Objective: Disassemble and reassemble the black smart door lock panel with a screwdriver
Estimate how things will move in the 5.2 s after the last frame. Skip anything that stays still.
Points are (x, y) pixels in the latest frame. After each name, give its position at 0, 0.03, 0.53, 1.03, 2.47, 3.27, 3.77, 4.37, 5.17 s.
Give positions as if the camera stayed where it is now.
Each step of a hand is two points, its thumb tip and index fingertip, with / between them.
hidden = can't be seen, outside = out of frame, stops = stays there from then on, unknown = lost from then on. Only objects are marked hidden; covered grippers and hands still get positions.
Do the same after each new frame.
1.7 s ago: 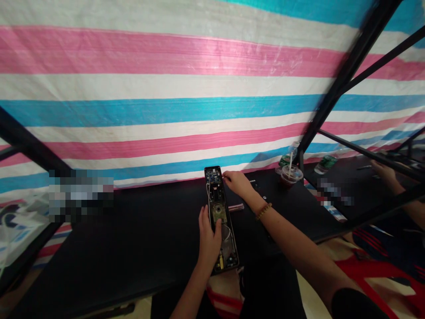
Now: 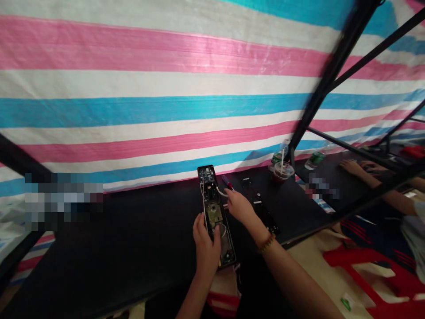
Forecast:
black lock back cover plate: (260, 206) (260, 206) (262, 207) (260, 210) (230, 219) (220, 214) (209, 216) (214, 213) (214, 214)
white lock cable: (223, 195) (224, 196) (220, 220) (204, 221) (225, 205) (223, 217) (216, 224) stops
left hand: (215, 226)/(204, 214) (215, 227)/(206, 215) (219, 226)/(217, 218) (200, 226)/(203, 224) (211, 209)/(216, 210) (226, 236)/(234, 221) (211, 270)/(200, 230) (208, 210)/(200, 201) (208, 214)/(202, 204)
right hand: (228, 198)/(223, 189) (230, 200)/(225, 190) (266, 225)/(266, 216) (272, 228)/(269, 228) (261, 279)/(262, 247) (238, 250)/(239, 228) (228, 246)/(229, 228) (221, 251)/(218, 232) (227, 261)/(219, 262)

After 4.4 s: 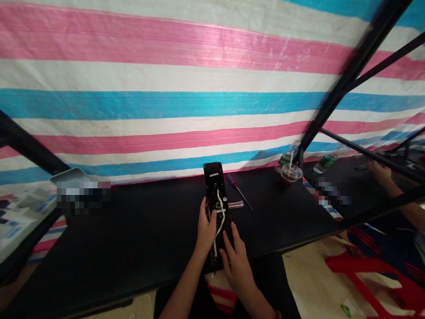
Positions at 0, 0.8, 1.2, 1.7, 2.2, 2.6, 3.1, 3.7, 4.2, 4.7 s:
left hand: (213, 209)/(205, 198) (213, 212)/(207, 202) (215, 216)/(207, 204) (216, 217)/(207, 206) (217, 219)/(206, 207) stops
right hand: (224, 251)/(222, 232) (230, 261)/(222, 262) (227, 260)/(223, 265) (229, 259)/(225, 259) (227, 255)/(224, 255) (225, 255)/(226, 255) (228, 256)/(224, 253) (229, 254)/(224, 250) (227, 253)/(225, 252) (230, 256)/(226, 251)

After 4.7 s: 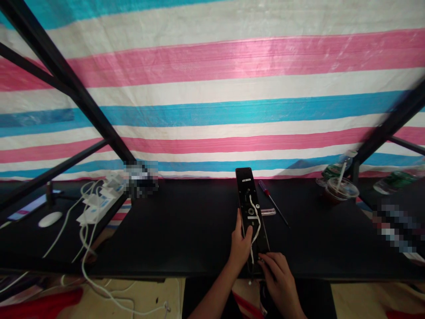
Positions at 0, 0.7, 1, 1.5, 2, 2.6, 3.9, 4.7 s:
screwdriver with purple and red handle: (271, 198) (271, 198) (268, 193) (298, 202) (326, 250) (315, 241) (328, 257) (307, 244)
left hand: (249, 226)/(239, 209) (223, 225)/(226, 219) (213, 215)/(215, 211) (213, 215)/(216, 215) (212, 214)/(214, 215) (212, 213)/(214, 213) (218, 210)/(215, 207) (240, 229)/(240, 229)
right hand: (263, 264)/(258, 258) (280, 202)/(282, 203) (265, 192)/(270, 192) (294, 198)/(295, 200) (331, 248)/(329, 246) (319, 240)/(315, 236) (334, 257)/(330, 252) (313, 248)/(309, 240)

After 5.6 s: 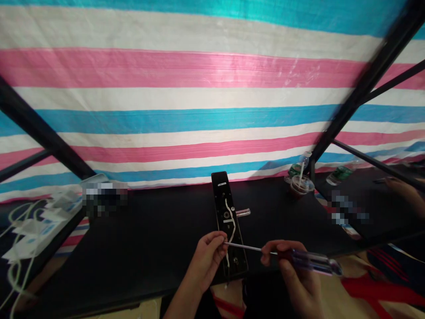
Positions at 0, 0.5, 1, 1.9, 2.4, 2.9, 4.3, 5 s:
screwdriver with purple and red handle: (280, 254) (290, 253) (287, 253) (288, 249) (292, 252) (288, 239) (277, 188) (243, 162)
left hand: (227, 238)/(225, 237) (227, 235)/(225, 234) (227, 235)/(225, 232) (230, 235)/(228, 234) (229, 233)/(228, 233) (229, 244)/(234, 239) (216, 201)/(213, 194) (218, 191)/(214, 184)
right hand: (283, 260)/(279, 251) (298, 261)/(294, 253) (294, 260)/(291, 252) (290, 251)/(287, 244) (298, 258)/(295, 250) (286, 237)/(287, 233) (272, 186)/(273, 186) (242, 162)/(241, 163)

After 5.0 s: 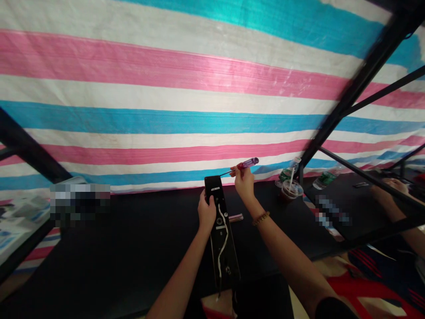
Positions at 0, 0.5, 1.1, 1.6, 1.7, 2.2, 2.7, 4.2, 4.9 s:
screwdriver with purple and red handle: (238, 167) (233, 168) (224, 162) (224, 163) (223, 161) (225, 165) (224, 164) (270, 252) (270, 303)
left hand: (211, 196)/(207, 189) (210, 196)/(207, 189) (211, 196)/(207, 188) (210, 196)/(206, 188) (210, 196)/(207, 188) (210, 196)/(207, 188) (210, 196)/(207, 188) (209, 242)/(210, 243) (212, 262)/(212, 266)
right hand: (236, 167)/(236, 168) (232, 168)/(231, 169) (219, 163)/(222, 163) (219, 164)/(220, 167) (219, 163)/(221, 167) (218, 166)/(221, 167) (218, 166)/(220, 166) (262, 248)/(260, 249) (249, 295)/(244, 288)

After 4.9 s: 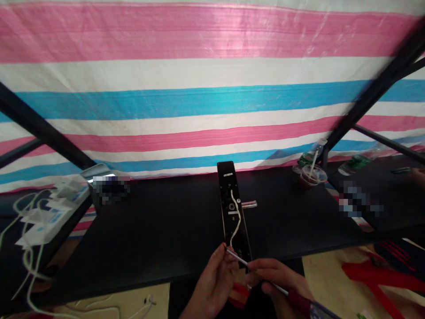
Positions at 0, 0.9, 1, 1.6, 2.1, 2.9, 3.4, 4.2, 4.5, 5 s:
screwdriver with purple and red handle: (287, 293) (257, 248) (257, 246) (252, 239) (271, 232) (275, 232) (280, 226) (275, 233) (275, 226) (250, 229)
left hand: (225, 245)/(225, 248) (219, 227)/(216, 228) (223, 228)/(219, 225) (227, 226)/(223, 215) (226, 223)/(225, 215) (227, 221)/(231, 219) (227, 223)/(232, 222) (228, 224)/(233, 223) (225, 225)/(231, 223) (225, 223)/(223, 212)
right hand: (263, 283)/(259, 275) (244, 239)/(239, 237) (244, 237)/(239, 237) (240, 234)/(235, 233) (255, 227)/(248, 227) (261, 226)/(254, 228) (264, 222)/(257, 225) (259, 229)/(253, 231) (258, 225)/(250, 226) (238, 226)/(233, 228)

